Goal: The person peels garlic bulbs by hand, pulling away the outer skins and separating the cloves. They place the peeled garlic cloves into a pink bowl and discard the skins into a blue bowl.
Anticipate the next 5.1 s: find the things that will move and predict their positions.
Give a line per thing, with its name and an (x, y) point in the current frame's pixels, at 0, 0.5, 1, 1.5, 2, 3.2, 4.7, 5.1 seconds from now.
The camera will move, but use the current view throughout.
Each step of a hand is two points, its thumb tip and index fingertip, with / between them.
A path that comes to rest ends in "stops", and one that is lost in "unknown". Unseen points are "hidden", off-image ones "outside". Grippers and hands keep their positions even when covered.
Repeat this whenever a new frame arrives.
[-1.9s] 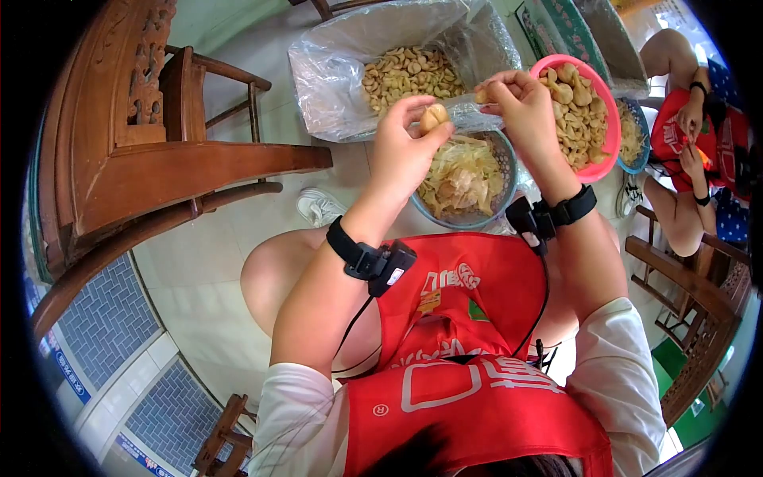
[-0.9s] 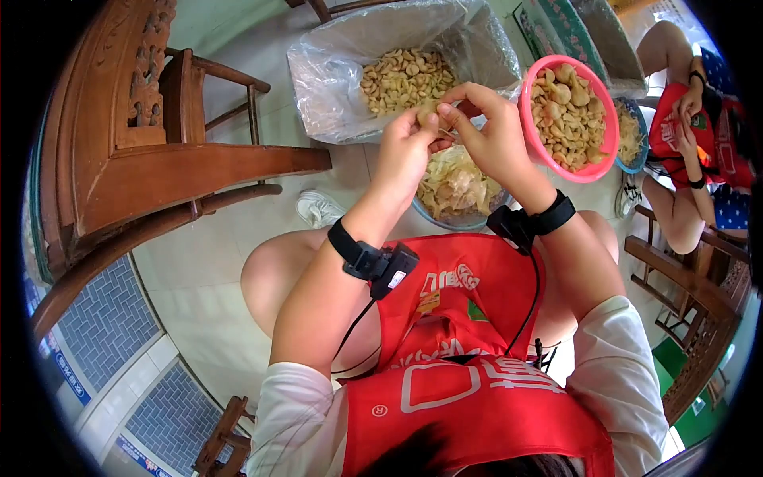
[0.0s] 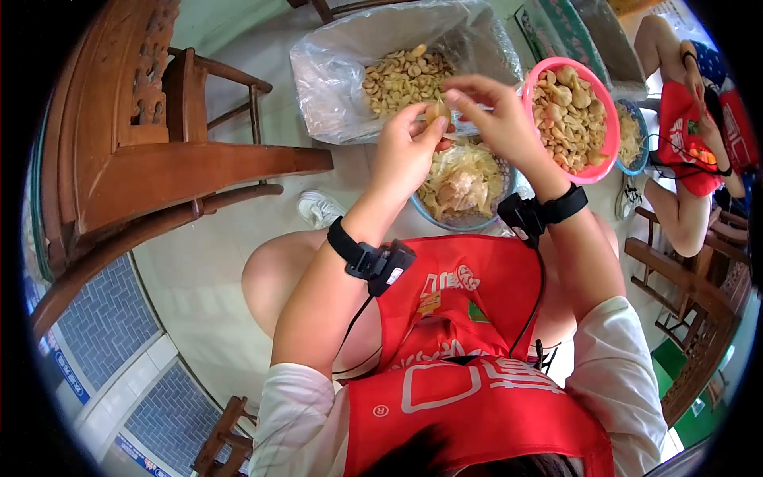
partly peeled garlic bulb: (436, 114) (439, 112) (441, 110) (448, 121) (453, 111) (430, 107) (437, 120) (437, 123)
left hand: (446, 118)/(442, 108) (448, 116)/(453, 112) (446, 116)/(447, 105) (451, 125)/(448, 111) (455, 118)/(450, 102) (438, 110)/(439, 105) (449, 117)/(453, 122) (447, 119)/(444, 131)
right hand: (459, 89)/(456, 87) (453, 109)/(455, 105) (454, 107)/(457, 105) (460, 109)/(457, 111) (470, 98)/(462, 100) (470, 70)/(462, 63) (449, 120)/(449, 106) (451, 118)/(448, 110)

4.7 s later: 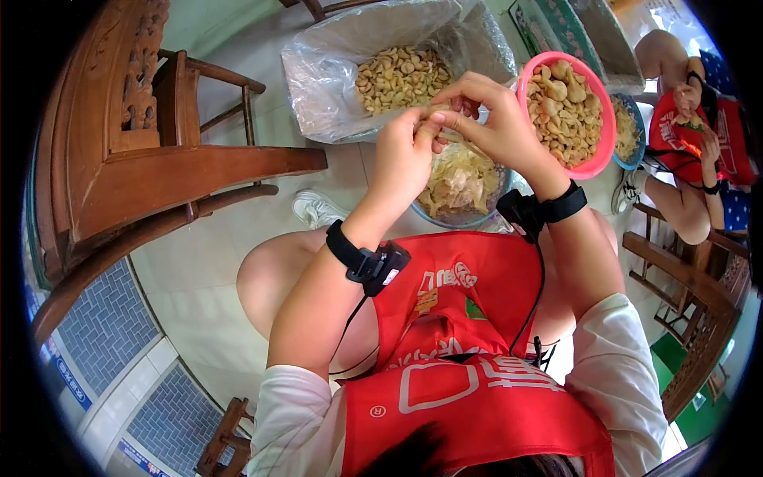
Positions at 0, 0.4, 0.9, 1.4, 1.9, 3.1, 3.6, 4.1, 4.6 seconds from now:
whole garlic bulb with stem: (576, 91) (576, 91) (576, 91) (576, 91) (576, 91) (565, 51) (530, 36) (492, 24) (452, 15)
left hand: (442, 114)/(446, 119) (440, 116)/(437, 128) (443, 120)/(443, 129) (468, 175)/(466, 142) (473, 193)/(467, 165) (444, 216)/(440, 211) (429, 207)/(426, 196) (441, 207)/(433, 199) (431, 183)/(424, 177)
right hand: (440, 116)/(440, 102) (443, 115)/(440, 106) (446, 96)/(442, 98) (479, 86)/(486, 67) (579, 122)/(587, 116) (562, 12)/(557, 30) outside outside outside

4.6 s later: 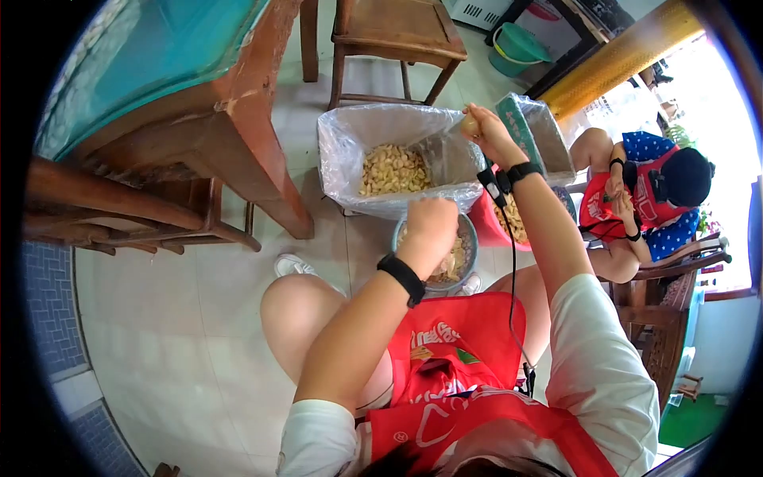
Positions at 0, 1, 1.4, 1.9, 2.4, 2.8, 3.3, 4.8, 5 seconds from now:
whole garlic bulb with stem: (470, 125) (471, 203) (475, 197) (483, 175) (487, 175) (482, 178) (490, 174) (477, 180) (481, 183)
left hand: (450, 229)/(444, 226) (463, 190)/(462, 182) (473, 184)/(469, 180) (470, 163)/(467, 161) (486, 158)/(478, 163) (475, 163)/(474, 166) (480, 157)/(481, 161) (494, 186)/(475, 176) (497, 196)/(480, 177)
right hand: (471, 104)/(464, 111) (474, 186)/(475, 188) (480, 176)/(475, 188) (499, 159)/(489, 169) (501, 158)/(489, 168) (491, 164)/(484, 181) (504, 163)/(501, 178) (492, 173)/(485, 161) (490, 181)/(483, 173)

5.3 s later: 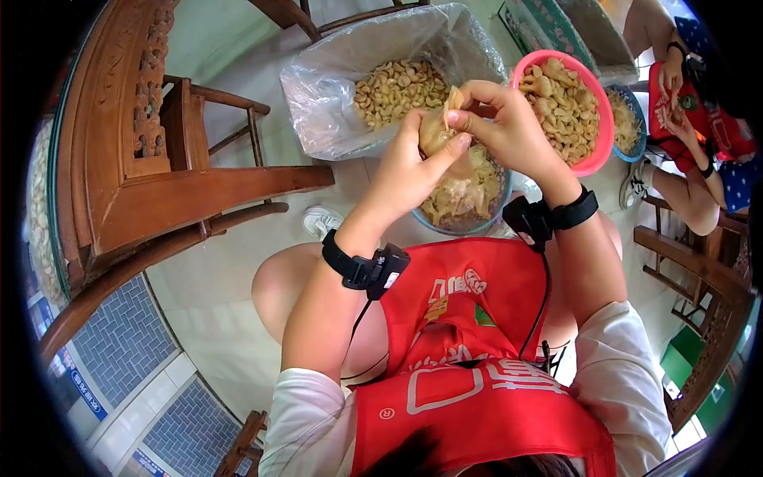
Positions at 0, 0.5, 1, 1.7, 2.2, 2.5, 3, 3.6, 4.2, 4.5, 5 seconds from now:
whole garlic bulb with stem: (439, 134) (440, 136) (444, 131) (448, 112) (421, 102) (404, 109) (407, 125) (420, 134) (418, 124) (406, 122) (415, 121)
left hand: (466, 142)/(447, 118) (470, 145)/(455, 121) (467, 146)/(453, 114) (461, 143)/(450, 105) (446, 114)/(421, 89) (420, 101)/(417, 104) (418, 111)/(409, 122) (400, 97)/(438, 137) (392, 89)/(438, 121) (383, 95)/(422, 121) (408, 101)/(426, 120)
right hand: (448, 119)/(452, 118) (455, 123)/(452, 119) (455, 107)/(450, 108) (487, 91)/(471, 88) (480, 84)/(471, 82) (442, 140)/(433, 78) (436, 149)/(434, 132) (467, 116)/(473, 147) (478, 92)/(474, 126) (461, 86)/(455, 107) (425, 140)/(440, 125)

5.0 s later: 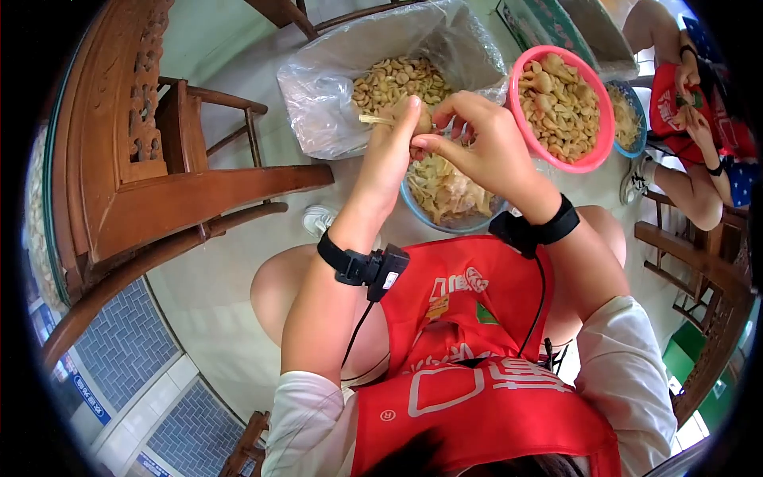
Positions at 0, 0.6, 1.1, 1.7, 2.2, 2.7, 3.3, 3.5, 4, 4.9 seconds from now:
whole garlic bulb with stem: (415, 119) (387, 108) (426, 123) (421, 127) (411, 118) (427, 118) (433, 118) (435, 114) (419, 121) (405, 121)
left hand: (408, 98)/(426, 117) (401, 101)/(388, 99) (453, 142)/(424, 111) (445, 139)/(414, 115) (429, 127)/(406, 106) (439, 131)/(424, 102) (436, 124)/(431, 98) (428, 120)/(428, 94) (428, 115)/(423, 107) (398, 105)/(402, 107)
right hand: (426, 138)/(441, 123) (482, 114)/(483, 107) (451, 118)/(453, 105) (470, 114)/(469, 106) (476, 113)/(477, 104) (431, 123)/(432, 112) (448, 106)/(434, 109) (469, 89)/(440, 103) (437, 98)/(440, 102) (431, 139)/(428, 128)

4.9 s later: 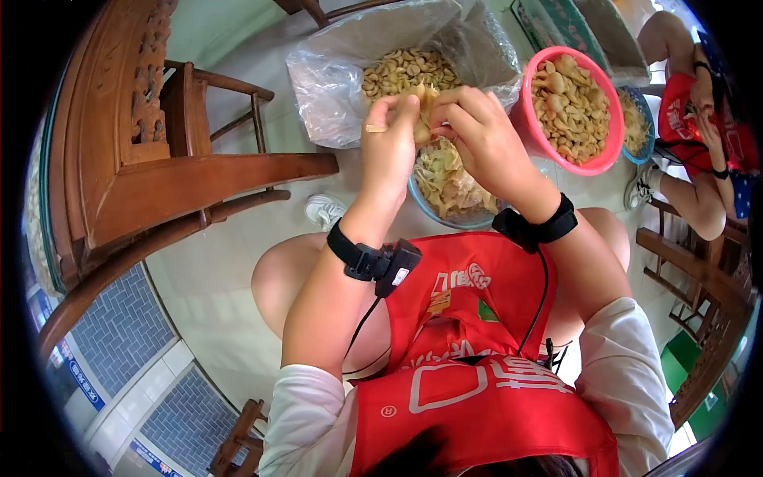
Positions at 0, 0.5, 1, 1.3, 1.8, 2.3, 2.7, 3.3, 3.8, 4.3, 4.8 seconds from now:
left hand: (414, 95)/(418, 98) (425, 104)/(420, 91) (433, 108)/(425, 95) (424, 99)/(424, 94) (421, 100)/(419, 96) (425, 100)/(409, 93) (440, 114)/(417, 100) (445, 118)/(425, 105) (444, 110)/(448, 106) (440, 109)/(446, 105) (429, 103)/(435, 105)
right hand: (447, 132)/(445, 121) (449, 129)/(439, 113) (448, 114)/(452, 103) (442, 117)/(446, 107) (483, 75)/(481, 80) (456, 80)/(459, 82) (463, 83)/(469, 83) (461, 76)/(460, 64) (448, 101)/(451, 99) (471, 77)/(467, 86) (442, 93)/(440, 82)

